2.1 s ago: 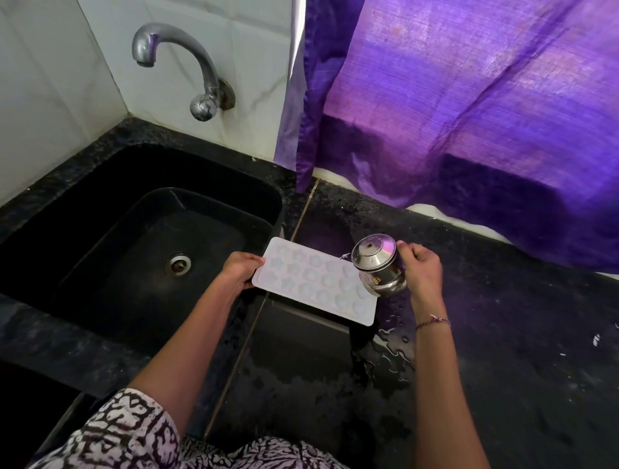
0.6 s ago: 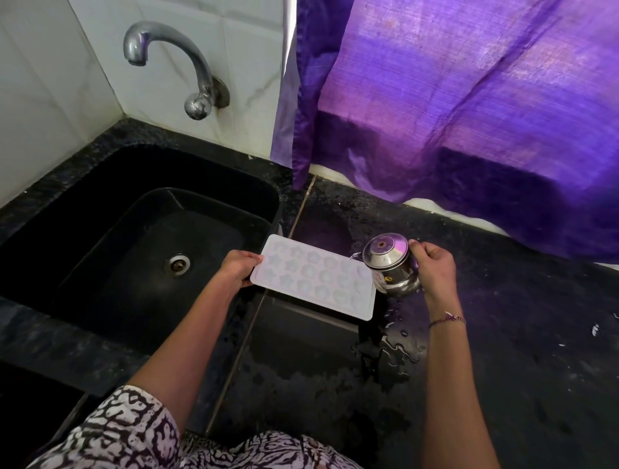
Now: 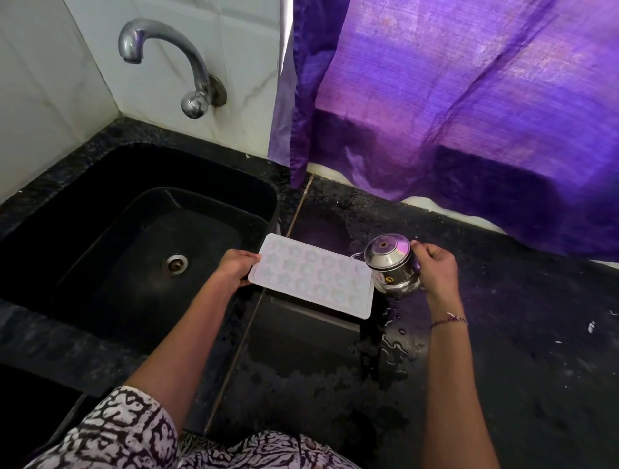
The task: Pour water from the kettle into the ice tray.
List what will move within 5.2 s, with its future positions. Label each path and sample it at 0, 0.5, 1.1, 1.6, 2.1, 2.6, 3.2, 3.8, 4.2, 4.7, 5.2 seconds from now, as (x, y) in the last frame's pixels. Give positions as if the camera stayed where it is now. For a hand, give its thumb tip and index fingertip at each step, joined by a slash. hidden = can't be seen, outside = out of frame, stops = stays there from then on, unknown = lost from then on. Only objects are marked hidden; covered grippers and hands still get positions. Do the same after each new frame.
small lidded steel kettle: (393, 264) (405, 270) (408, 272) (404, 272) (411, 280) (410, 282) (398, 275) (393, 276) (386, 267) (370, 264) (365, 261)
right hand: (411, 241)/(413, 259) (424, 248)/(429, 267) (425, 250)/(434, 269) (421, 249)/(429, 269) (424, 256)/(436, 275) (421, 256)/(442, 275) (409, 250)/(427, 269) (404, 251)/(423, 269) (398, 241)/(415, 261) (381, 238)/(397, 258) (378, 234)/(395, 255)

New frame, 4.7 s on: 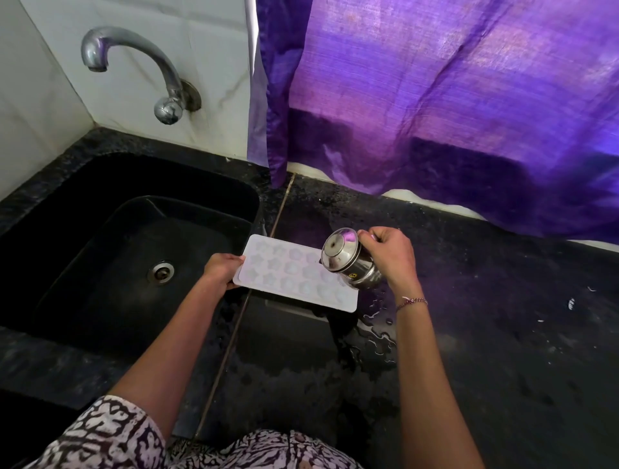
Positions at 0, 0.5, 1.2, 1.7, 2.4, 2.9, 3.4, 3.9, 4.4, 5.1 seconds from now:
small lidded steel kettle: (351, 257) (346, 254) (335, 250) (320, 244) (309, 241) (291, 234) (289, 240) (287, 248) (292, 250) (310, 252)
right hand: (360, 231)/(376, 249) (356, 227)/(374, 246) (347, 224)/(359, 243) (332, 217)/(349, 238) (323, 214)/(336, 234) (301, 205)/(317, 225) (299, 212)/(313, 231) (296, 218)/(307, 239) (302, 222)/(316, 241) (320, 223)/(335, 243)

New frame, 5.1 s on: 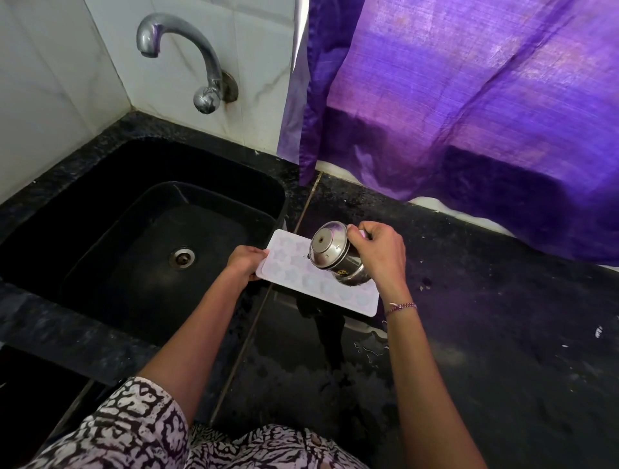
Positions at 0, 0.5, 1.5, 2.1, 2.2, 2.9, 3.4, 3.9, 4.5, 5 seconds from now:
small lidded steel kettle: (339, 252) (348, 257) (363, 265) (378, 270) (378, 270) (390, 273) (393, 276) (401, 280) (408, 286) (409, 285)
right hand: (351, 224)/(366, 246) (358, 229)/(376, 249) (371, 238)/(387, 256) (386, 244)/(401, 260) (386, 244)/(400, 260) (398, 247)/(415, 264) (401, 250)/(413, 267) (408, 255)/(421, 271) (414, 259)/(433, 273) (415, 259)/(430, 274)

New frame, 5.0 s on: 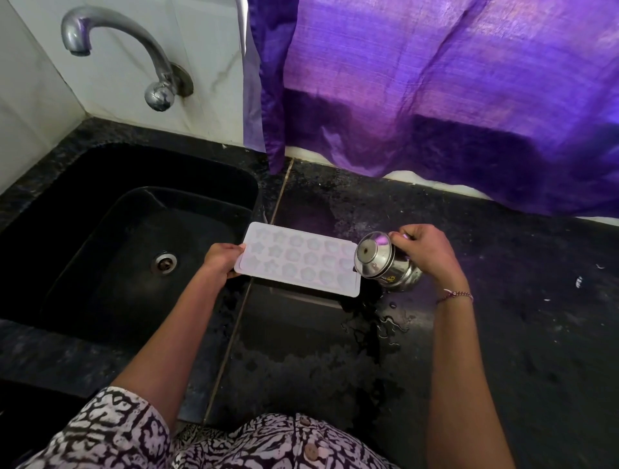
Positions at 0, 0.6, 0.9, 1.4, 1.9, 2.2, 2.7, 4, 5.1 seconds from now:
small lidded steel kettle: (386, 261) (380, 251) (369, 235) (340, 206) (318, 194) (311, 195) (309, 196) (314, 201) (314, 201)
right hand: (389, 235)/(405, 247) (396, 226)/(407, 243) (391, 217)/(392, 228) (365, 196)/(365, 201) (339, 186)/(341, 192) (330, 188)/(334, 193) (329, 190)/(332, 194) (344, 190)/(345, 205) (358, 253)/(364, 260)

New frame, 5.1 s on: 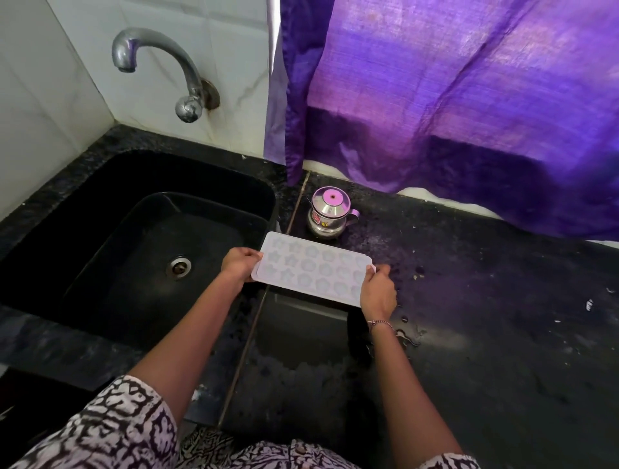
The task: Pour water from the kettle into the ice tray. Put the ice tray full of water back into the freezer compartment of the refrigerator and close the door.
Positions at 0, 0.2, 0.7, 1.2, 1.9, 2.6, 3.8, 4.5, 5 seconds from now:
white plastic ice tray: (313, 269) (308, 269) (254, 278) (187, 284) (106, 385) outside outside outside outside
left hand: (261, 255)/(262, 260) (253, 259)/(255, 262) (191, 276)/(193, 280) (109, 303)/(116, 305) outside outside outside outside unknown
right hand: (372, 266)/(377, 273) (368, 265)/(372, 271) (315, 260)/(319, 264) (245, 247)/(252, 250) (159, 306)/(167, 306) (36, 464)/(53, 448) outside outside outside

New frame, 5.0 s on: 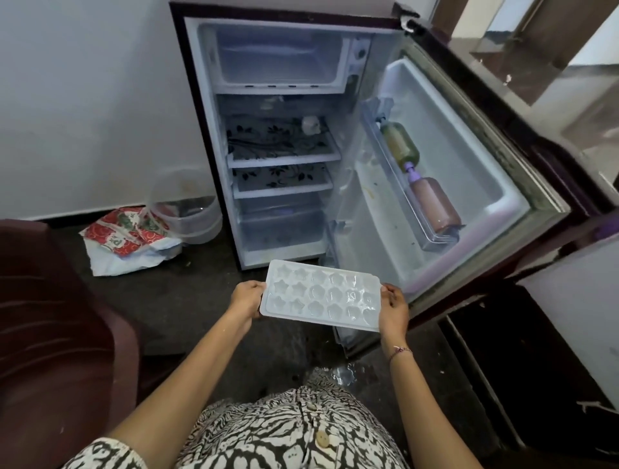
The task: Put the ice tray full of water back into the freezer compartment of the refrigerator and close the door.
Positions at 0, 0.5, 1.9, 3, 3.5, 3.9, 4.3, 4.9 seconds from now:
white plastic ice tray: (322, 295) (300, 249) (285, 95) hidden hidden hidden (280, 62) (280, 55)
left hand: (264, 287)/(273, 288) (250, 250)/(255, 251) (241, 99)/(242, 99) unknown
right hand: (383, 289)/(380, 288) (355, 242)/(350, 238) (330, 94)/(329, 91) unknown

